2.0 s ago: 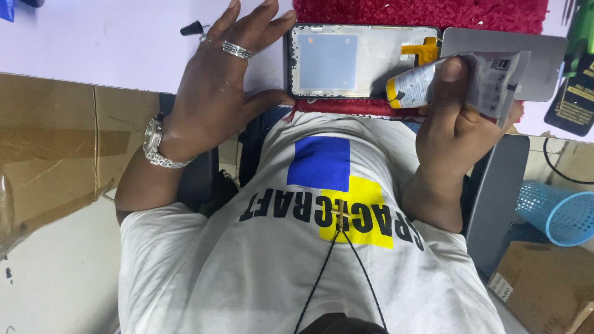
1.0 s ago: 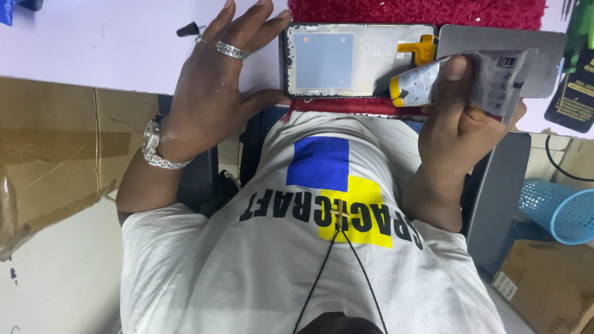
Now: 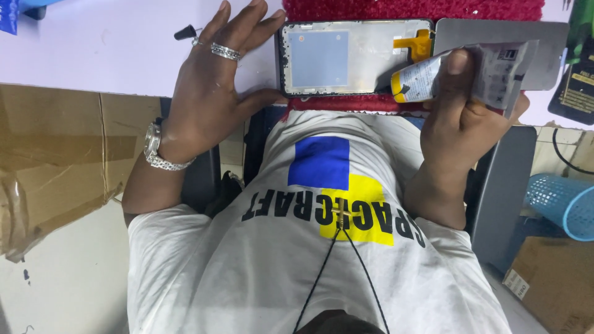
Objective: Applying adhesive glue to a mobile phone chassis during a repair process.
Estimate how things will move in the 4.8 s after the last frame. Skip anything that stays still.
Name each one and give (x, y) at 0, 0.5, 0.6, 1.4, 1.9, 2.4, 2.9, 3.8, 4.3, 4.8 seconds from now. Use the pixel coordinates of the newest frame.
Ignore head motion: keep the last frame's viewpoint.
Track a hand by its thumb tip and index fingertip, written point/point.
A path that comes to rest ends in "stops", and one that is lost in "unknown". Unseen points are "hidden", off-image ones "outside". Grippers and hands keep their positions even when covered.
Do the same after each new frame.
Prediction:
silver and yellow glue tube: (465, 76) (470, 78) (469, 78) (478, 76) (480, 77) (484, 76) (488, 78) (499, 78) (527, 81) outside
right hand: (462, 59)/(456, 69) (467, 58)/(459, 73) (465, 62)/(468, 63) (478, 60)/(469, 59) (481, 62)/(473, 61) (484, 61)/(468, 67) (485, 63)/(471, 73) (500, 62)/(495, 55) (530, 59)/(516, 74) outside

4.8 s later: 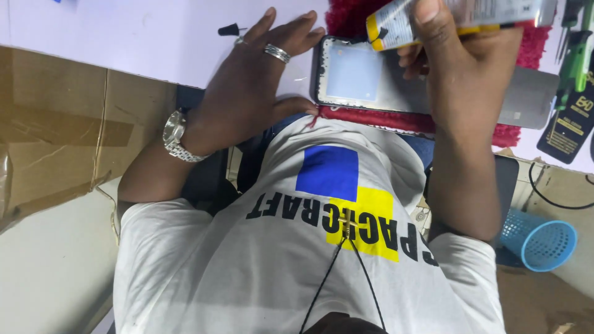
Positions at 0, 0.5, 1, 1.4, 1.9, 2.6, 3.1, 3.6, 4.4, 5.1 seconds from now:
silver and yellow glue tube: (455, 14) (417, 9) (415, 9) (412, 10) (410, 9) (413, 10) (413, 10) (412, 10) (413, 14) (417, 16)
right hand: (423, 2)/(421, 24) (387, 4)/(392, 16) (385, 5)/outside (384, 7)/outside (381, 9)/outside (384, 4)/outside (384, 8)/outside (385, 6)/outside (389, 9)/(413, 5) (392, 10)/(416, 0)

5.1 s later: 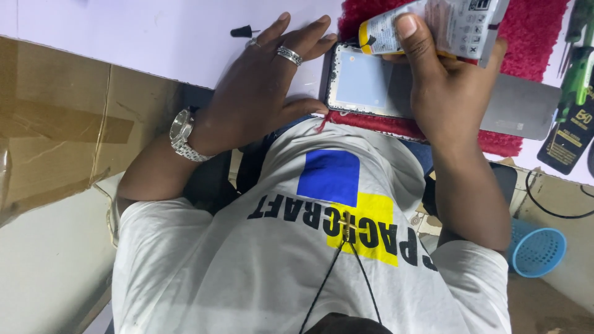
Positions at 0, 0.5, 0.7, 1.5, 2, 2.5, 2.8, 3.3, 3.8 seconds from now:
silver and yellow glue tube: (430, 29) (432, 29) (433, 30) (434, 33) (438, 35) (441, 37) (443, 38) (445, 42) (451, 44)
right hand: (406, 22)/(429, 13) (409, 24)/(431, 18) (412, 26)/(446, 14) (412, 28)/(450, 20) (417, 26)/(447, 19) (419, 27)/(435, 31) (421, 32)/(445, 27) (424, 35)/(458, 25) (430, 38)/(464, 32)

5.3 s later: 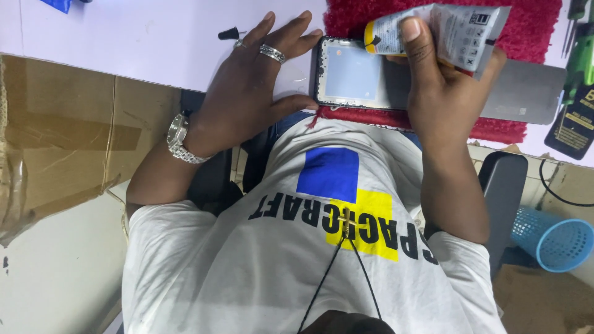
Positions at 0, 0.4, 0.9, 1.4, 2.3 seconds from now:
right hand: (413, 29)/(453, 27) (410, 29)/(424, 32) (409, 31)/(420, 39) (420, 33)/(430, 33) (415, 32)/(419, 30)

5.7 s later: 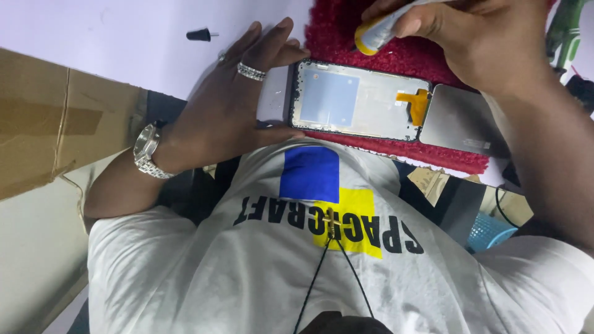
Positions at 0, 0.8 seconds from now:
silver and yellow glue tube: (418, 11) (449, 107)
right hand: (390, 20)/(393, 18) (419, 94)/(436, 90)

